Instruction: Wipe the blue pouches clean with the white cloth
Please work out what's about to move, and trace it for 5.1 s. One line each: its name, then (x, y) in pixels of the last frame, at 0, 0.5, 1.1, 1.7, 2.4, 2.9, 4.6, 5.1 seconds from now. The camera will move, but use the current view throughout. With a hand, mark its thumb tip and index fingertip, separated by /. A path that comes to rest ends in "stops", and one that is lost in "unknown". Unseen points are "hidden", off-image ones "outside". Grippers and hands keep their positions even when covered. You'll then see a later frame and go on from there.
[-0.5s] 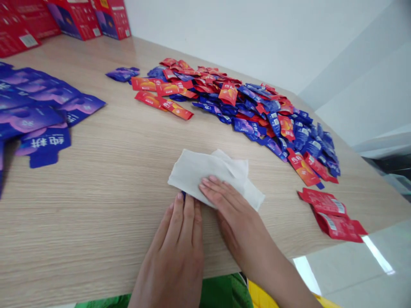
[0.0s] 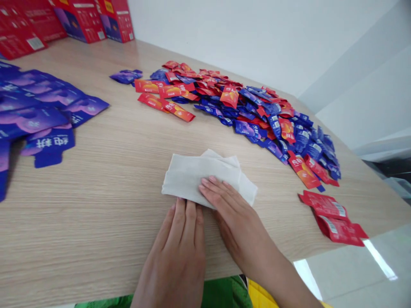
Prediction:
white cloth: (207, 178) (219, 175) (249, 167) (234, 166) (235, 167) (253, 166) (254, 167) (256, 175)
blue pouch: (193, 196) (199, 196) (212, 183) (211, 185) (208, 185) (218, 178) hidden hidden
left hand: (187, 248)/(199, 206) (186, 247)/(200, 204) (188, 248)/(201, 205) (191, 245)/(200, 204) (190, 244)/(199, 206) (206, 198)/(205, 177) unknown
right hand: (224, 210)/(197, 185) (225, 206)/(200, 185) (241, 187)/(231, 169) (239, 196)/(224, 171) (238, 192)/(223, 174) (250, 184)/(242, 169) (245, 186)/(239, 170) (253, 139)/(251, 129)

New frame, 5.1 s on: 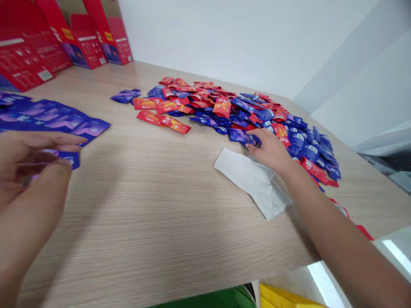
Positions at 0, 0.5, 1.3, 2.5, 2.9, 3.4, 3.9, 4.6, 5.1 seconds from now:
white cloth: (254, 181) (254, 181) (254, 181) (254, 181) (249, 173) (208, 184) (244, 182) (247, 189) (247, 189)
blue pouch: (240, 135) (237, 136) (183, 252) (213, 222) (216, 213) (204, 222) (215, 209) (212, 206) (212, 206)
right hand: (247, 145)/(245, 136) (242, 137)/(237, 133) (200, 243)/(176, 258) (233, 194)/(222, 187) (246, 193)/(242, 179) (226, 223)/(203, 202) (256, 218)/(243, 190) (246, 215)/(235, 191) (245, 212)/(237, 192)

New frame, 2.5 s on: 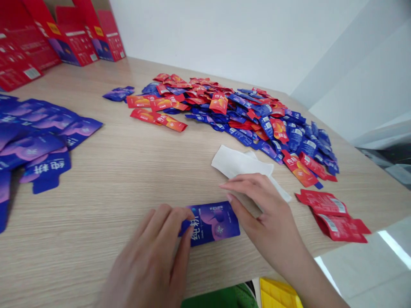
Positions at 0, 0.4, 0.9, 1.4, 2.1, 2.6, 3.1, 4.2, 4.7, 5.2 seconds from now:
white cloth: (247, 168) (248, 170) (206, 183) (242, 180) (245, 187) (245, 187) (217, 186) (213, 188) (203, 196) (226, 186)
blue pouch: (211, 222) (214, 212) (202, 221) (213, 208) (210, 206) (210, 206) (206, 210) (199, 215) (201, 212) (203, 209)
left hand: (187, 230)/(189, 219) (190, 247)/(203, 212) (189, 268)/(197, 232) (184, 269)/(197, 228) (191, 259)/(194, 224) (197, 258)/(190, 219) (194, 259)/(193, 221) (193, 258)/(194, 224) (194, 257)/(193, 227) (196, 249)/(194, 222)
right hand: (231, 192)/(220, 185) (244, 191)/(241, 177) (224, 222)/(200, 201) (254, 215)/(241, 188) (245, 213)/(233, 188) (243, 210)/(235, 190) (231, 212)/(217, 189) (218, 218)/(198, 198) (216, 226)/(194, 203) (226, 215)/(211, 191)

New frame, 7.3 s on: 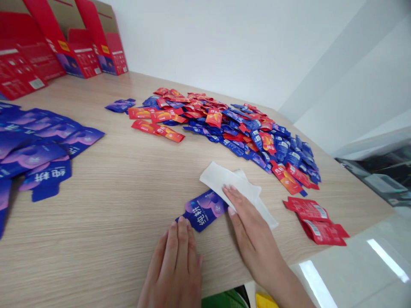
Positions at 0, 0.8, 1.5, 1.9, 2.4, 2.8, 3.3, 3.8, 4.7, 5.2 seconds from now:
white cloth: (236, 190) (230, 190) (244, 187) (242, 187) (238, 183) (227, 189) (219, 188) (239, 180) (240, 184) (238, 184)
blue pouch: (204, 210) (202, 211) (207, 207) (207, 206) (206, 207) (200, 209) (198, 212) (209, 200) (202, 207) (200, 210)
left hand: (195, 255)/(190, 227) (188, 257)/(189, 227) (193, 256)/(190, 228) (193, 256)/(192, 228) (193, 259)/(191, 228) (192, 266)/(190, 230) (191, 267)/(191, 230) (199, 220)/(193, 197) (182, 201)/(187, 193) (178, 227)/(180, 208)
right hand: (228, 214)/(219, 191) (226, 216)/(213, 194) (237, 210)/(228, 189) (234, 210)/(224, 189) (230, 209)/(220, 188) (224, 216)/(210, 195) (224, 214)/(210, 193) (246, 195)/(238, 182) (254, 193)/(247, 182) (252, 193)/(246, 183)

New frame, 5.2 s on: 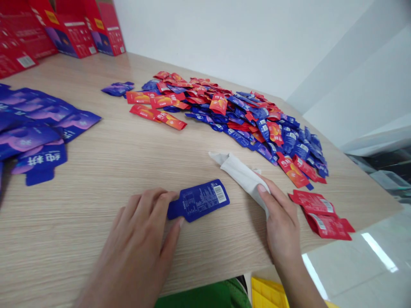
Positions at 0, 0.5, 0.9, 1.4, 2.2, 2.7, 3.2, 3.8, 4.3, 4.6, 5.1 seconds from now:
white cloth: (243, 175) (240, 175) (239, 174) (236, 175) (212, 182) (200, 185) (245, 182) (214, 184) (202, 185) (244, 177) (209, 178)
blue pouch: (202, 200) (201, 198) (200, 198) (201, 198) (192, 204) (186, 207) (205, 196) (192, 203) (173, 202) (202, 191) (191, 200)
left hand: (178, 216)/(181, 197) (168, 225)/(177, 197) (171, 247)/(178, 210) (173, 249)/(180, 212) (170, 255)/(181, 218) (172, 253)/(182, 220) (168, 256)/(184, 215) (172, 256)/(184, 215) (170, 254)/(183, 214) stops
right hand: (258, 184)/(251, 173) (257, 185)/(249, 175) (254, 185)/(247, 174) (253, 190)/(247, 174) (207, 212)/(199, 189) (202, 218)/(193, 190) (237, 205)/(233, 186) (213, 214)/(204, 191) (203, 215)/(187, 192) (231, 195)/(224, 177) (209, 204)/(196, 185)

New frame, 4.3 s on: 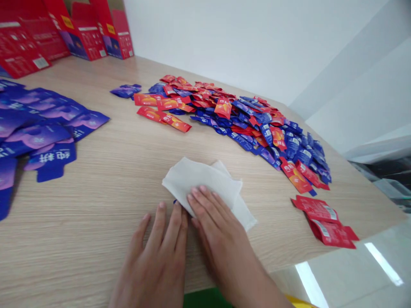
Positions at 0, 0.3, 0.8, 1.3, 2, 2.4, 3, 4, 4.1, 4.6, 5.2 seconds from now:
white cloth: (207, 187) (249, 181) (214, 180) (209, 181) (220, 173) (240, 168) (239, 169) (237, 170) (238, 170) (233, 171) (237, 180)
blue pouch: (177, 203) (206, 194) (194, 201) (188, 203) (202, 197) (210, 192) (150, 179) (48, 131) (43, 127) (34, 119) (35, 125)
left hand: (173, 255)/(187, 215) (170, 257)/(186, 215) (171, 256)/(186, 215) (174, 255)/(185, 214) (175, 258)/(185, 215) (196, 210)/(199, 189) (85, 143)/(104, 158) (83, 147)/(71, 147) (76, 141)/(63, 138) (67, 131)/(53, 141) (93, 138)/(83, 149)
right hand: (207, 217)/(192, 193) (235, 198)/(228, 180) (214, 207)/(201, 187) (208, 206)/(193, 188) (222, 194)/(212, 179) (248, 179)/(237, 172) (247, 180)/(235, 174) (245, 182)/(232, 173) (244, 182)/(231, 173) (239, 185)/(227, 176) (254, 151)/(249, 147)

